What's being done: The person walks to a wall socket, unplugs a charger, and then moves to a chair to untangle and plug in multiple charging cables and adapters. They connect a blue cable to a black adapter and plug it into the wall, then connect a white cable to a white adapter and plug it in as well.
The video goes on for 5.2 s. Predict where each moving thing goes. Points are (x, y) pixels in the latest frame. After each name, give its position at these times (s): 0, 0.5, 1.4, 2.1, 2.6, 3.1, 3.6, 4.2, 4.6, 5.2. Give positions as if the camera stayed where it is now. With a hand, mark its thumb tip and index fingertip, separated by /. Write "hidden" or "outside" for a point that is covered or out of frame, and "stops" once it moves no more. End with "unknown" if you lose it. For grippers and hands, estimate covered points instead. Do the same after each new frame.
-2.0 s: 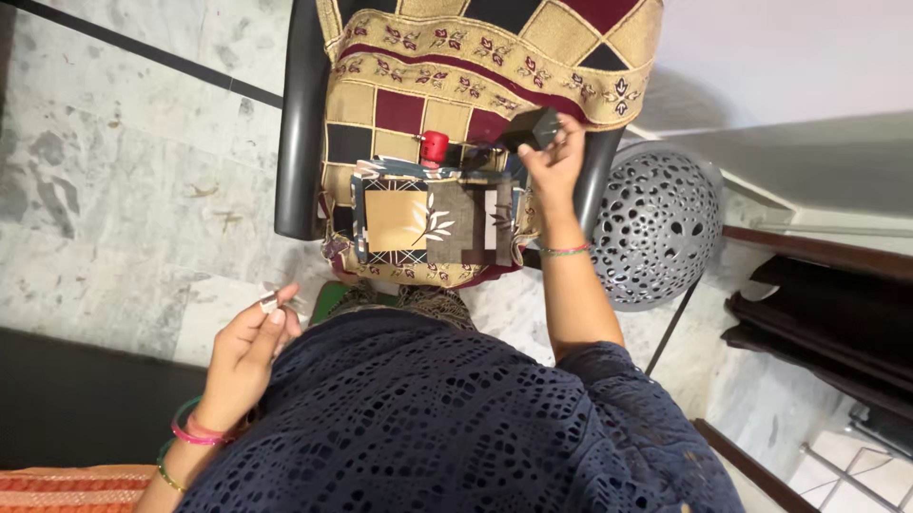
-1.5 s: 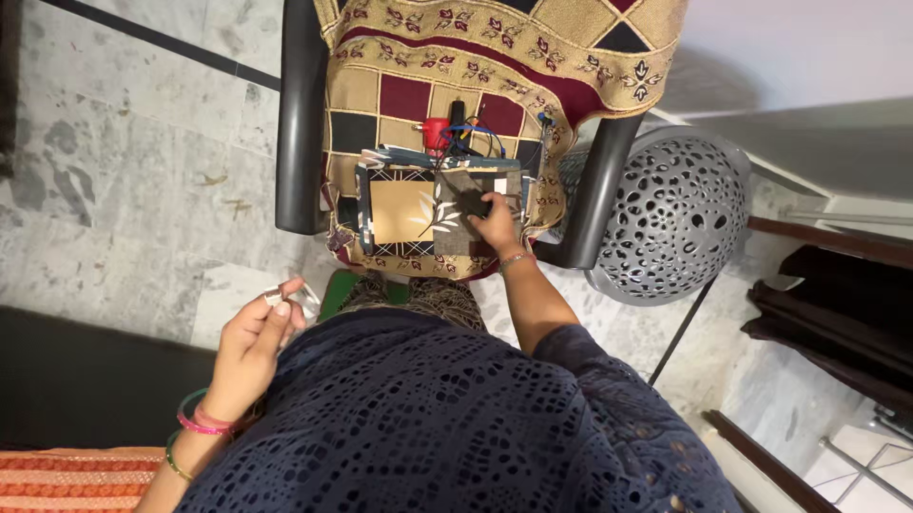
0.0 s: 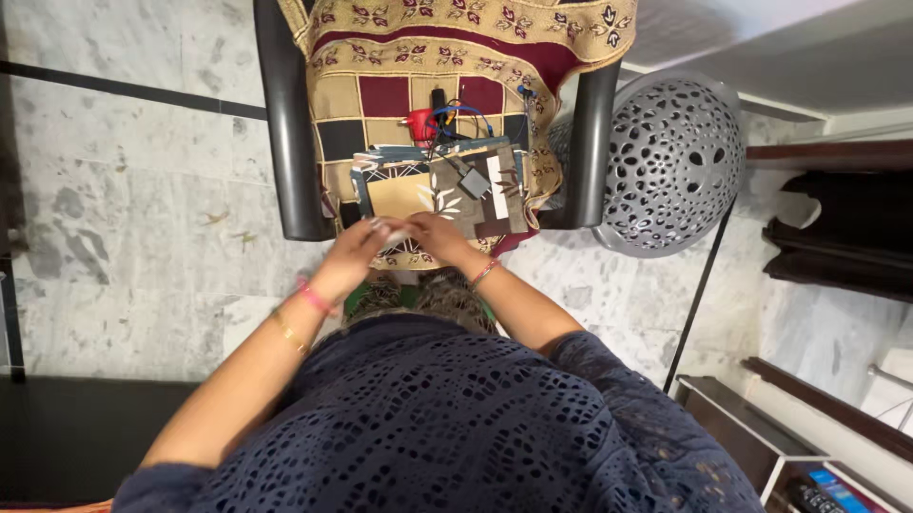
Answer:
black charger with black cable: (475, 184) (482, 157) (621, 91) (785, 179) hidden outside (729, 255) (710, 200) (858, 280) (758, 412)
short blue cable: (462, 113) (462, 113) (506, 21) (535, 59) (481, 96) (521, 65) (514, 81) (486, 108) (478, 60) outside
coiled white cable: (391, 231) (431, 203) stops
left hand: (386, 227)/(403, 227) (411, 247)/(408, 228) (359, 193)/(358, 163) (569, 130)/(577, 33) (484, 91)/(473, 79) (557, 37)/(547, 28) outside (503, 101)/(494, 91) (427, 78)/(475, 27) (420, 26)/outside
right hand: (406, 229)/(405, 223) (463, 195)/(470, 161) (606, 113)/(626, 15) (728, 238)/(848, 71) unknown

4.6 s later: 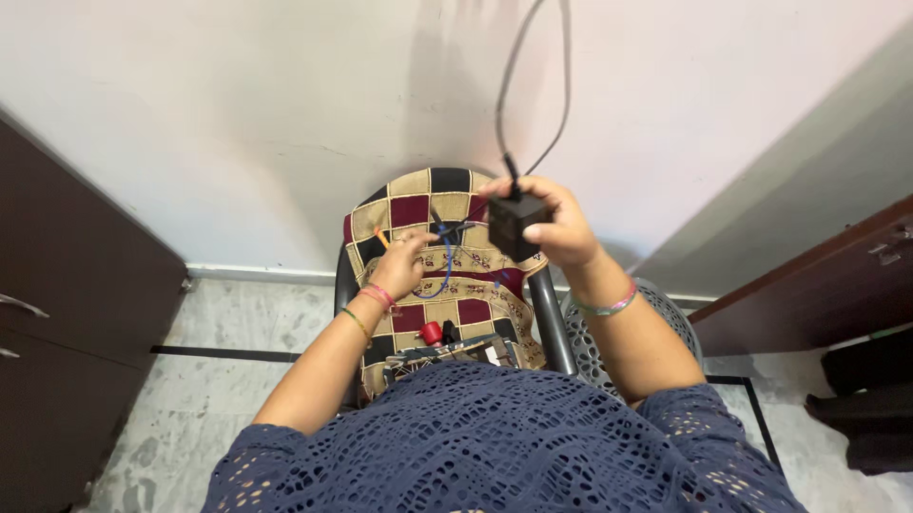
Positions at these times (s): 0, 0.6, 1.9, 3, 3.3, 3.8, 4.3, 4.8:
black charger with black cable: (516, 225) (507, 267) (517, 251) (469, 307) (462, 316) (466, 321) (511, 284) (529, 278)
short blue cable: (447, 262) (438, 235) (429, 258) (415, 290) (408, 275) (415, 249) (467, 228) (481, 228)
left hand: (418, 262)/(435, 237) (413, 242)/(410, 217) (399, 238)/(403, 230) (389, 243)/(402, 226) (396, 292)/(370, 245) (378, 263)/(372, 239) (440, 248)/(441, 237) (447, 243)/(448, 236)
right hand: (530, 233)/(503, 195) (527, 279)/(492, 249) (521, 243)/(504, 225) (462, 319)/(440, 297) (460, 312)/(434, 288) (462, 342)/(438, 303) (504, 298)/(501, 259) (525, 296)/(512, 267)

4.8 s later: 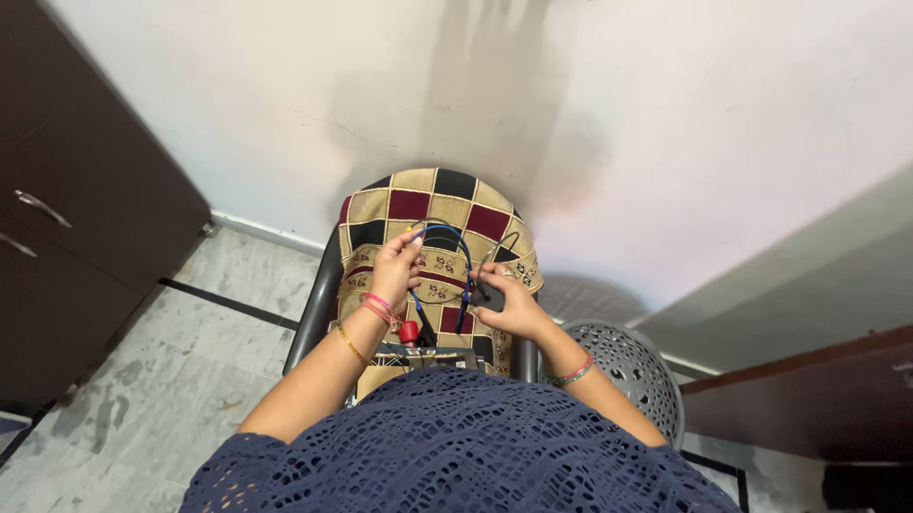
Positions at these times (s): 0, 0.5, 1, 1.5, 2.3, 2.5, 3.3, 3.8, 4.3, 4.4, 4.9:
black charger with black cable: (488, 296) (499, 296) (496, 294) (502, 305) (592, 234) (636, 217) (562, 214) (630, 209) (549, 290) (531, 312) (526, 327)
short blue cable: (454, 234) (442, 252) (445, 235) (440, 242) (423, 269) (484, 274) (440, 301) (457, 311) (446, 259) (437, 256) (382, 226)
left hand: (417, 241)/(422, 234) (414, 243)/(415, 243) (416, 242)/(417, 243) (412, 241)/(414, 239) (396, 266)/(396, 254) (378, 268)/(380, 266) (443, 283)/(439, 284) (438, 268)/(435, 266) (404, 234)/(413, 241) (386, 224)/(401, 235) (372, 210)/(368, 211)
right hand: (478, 313)/(475, 280) (496, 314)/(469, 285) (490, 309)/(466, 278) (501, 318)/(475, 286) (580, 229)/(586, 215) (628, 206)/(636, 192) (564, 204)/(560, 183) (638, 199)/(641, 176) (542, 301)/(530, 281) (525, 330)/(514, 312) (508, 325)/(513, 323)

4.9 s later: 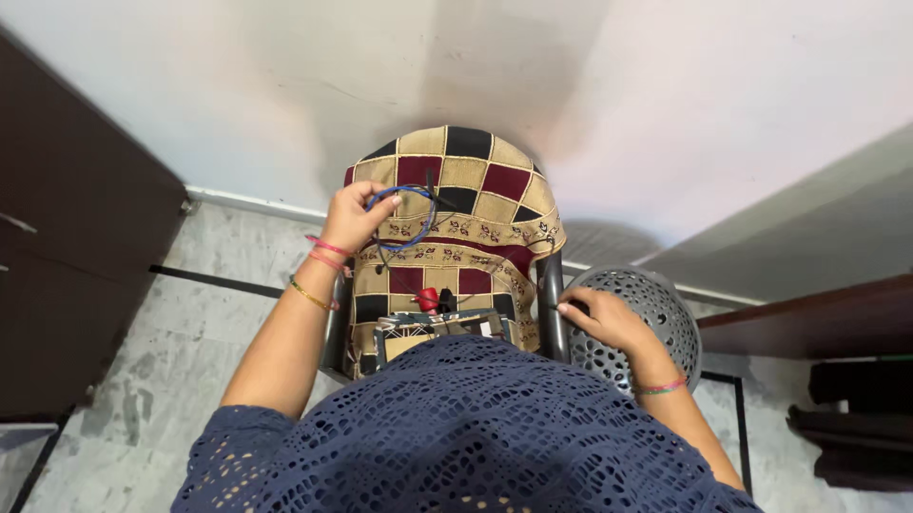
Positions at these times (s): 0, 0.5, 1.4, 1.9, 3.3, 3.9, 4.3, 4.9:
black charger with black cable: (576, 308) (491, 305) (447, 284) (450, 282) (483, 276) (460, 287) (463, 290) (544, 266)
short blue cable: (411, 217) (428, 219) (415, 215) (408, 200) (461, 153) (425, 193) (426, 212) (329, 242)
left hand: (398, 200)/(392, 201) (408, 210)/(413, 204) (388, 199)/(411, 201) (374, 237)/(385, 229) (369, 213)/(385, 206) (424, 249)/(433, 216) (437, 220)/(447, 236) (324, 231)/(331, 245)
right hand: (559, 309)/(560, 302) (479, 325)/(463, 279) (439, 295)/(426, 238) (445, 284)/(423, 233) (504, 259)/(460, 227) (462, 272)/(429, 245) (454, 291)/(439, 255) (571, 238)/(523, 203)

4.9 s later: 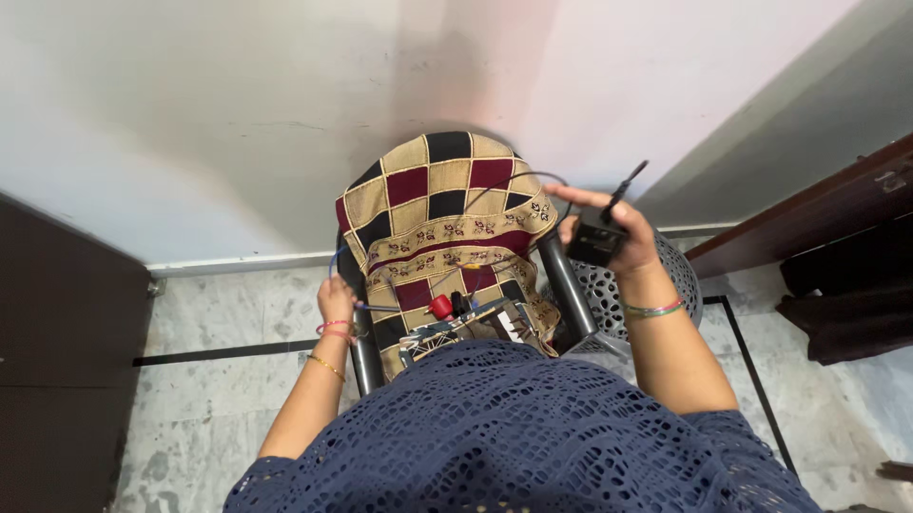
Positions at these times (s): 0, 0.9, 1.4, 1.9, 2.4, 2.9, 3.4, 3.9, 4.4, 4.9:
black charger with black cable: (596, 239) (541, 265) (583, 217) (639, 50) outside outside outside outside outside outside
short blue cable: (342, 278) (462, 264) (410, 296) (396, 312) (399, 313) (399, 303) (413, 312) (393, 311) (375, 314) (379, 298)
left hand: (334, 268)/(345, 280) (473, 286)/(475, 285) (397, 279)/(416, 277) (378, 293)/(397, 285) (385, 293)/(403, 287) (385, 282)/(404, 277) (396, 291)/(414, 285) (379, 291)/(399, 286) (364, 289)/(388, 286) (370, 281)/(393, 281)
right hand: (622, 206)/(555, 188) (521, 241)/(507, 259) (583, 235)/(568, 206) (631, 58)/(618, 37) outside outside outside outside outside outside

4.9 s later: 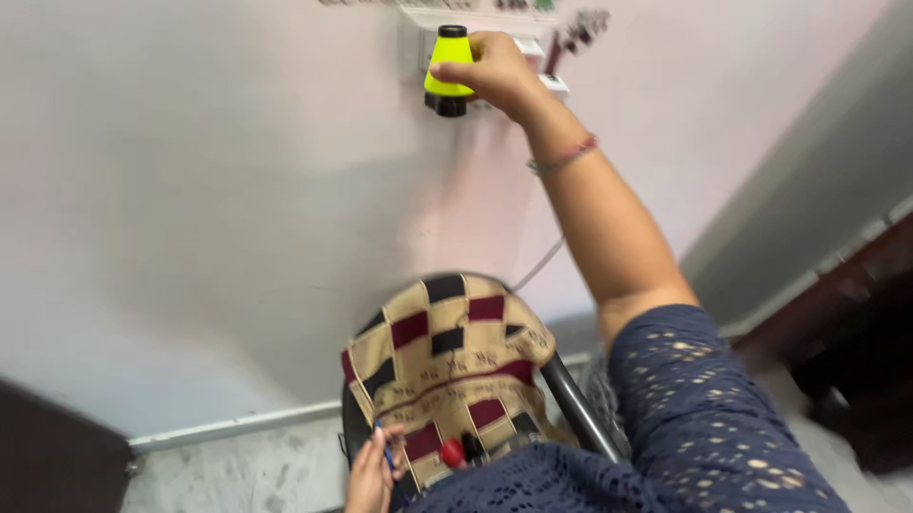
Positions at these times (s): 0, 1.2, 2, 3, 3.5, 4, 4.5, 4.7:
short blue cable: (387, 450) (501, 430) (509, 419) (433, 424) (442, 396) (412, 425) (394, 441) (417, 437)
neon yellow night lamp: (451, 70) (689, 386) (698, 372) (686, 384) stops
left hand: (376, 432)/(400, 429) (494, 429)/(506, 440) (500, 418)/(512, 429) (409, 394)/(424, 389) (492, 399)/(488, 403) (413, 425)/(412, 415) (389, 450)/(392, 437) (408, 447)/(413, 434)
right hand: (434, 68)/(444, 64) (677, 388)/(696, 375) (683, 357)/(714, 341) (580, 415)/(568, 407) (473, 368)/(455, 361) (484, 369)/(476, 359) (474, 412)/(463, 400) (472, 419)/(457, 396)

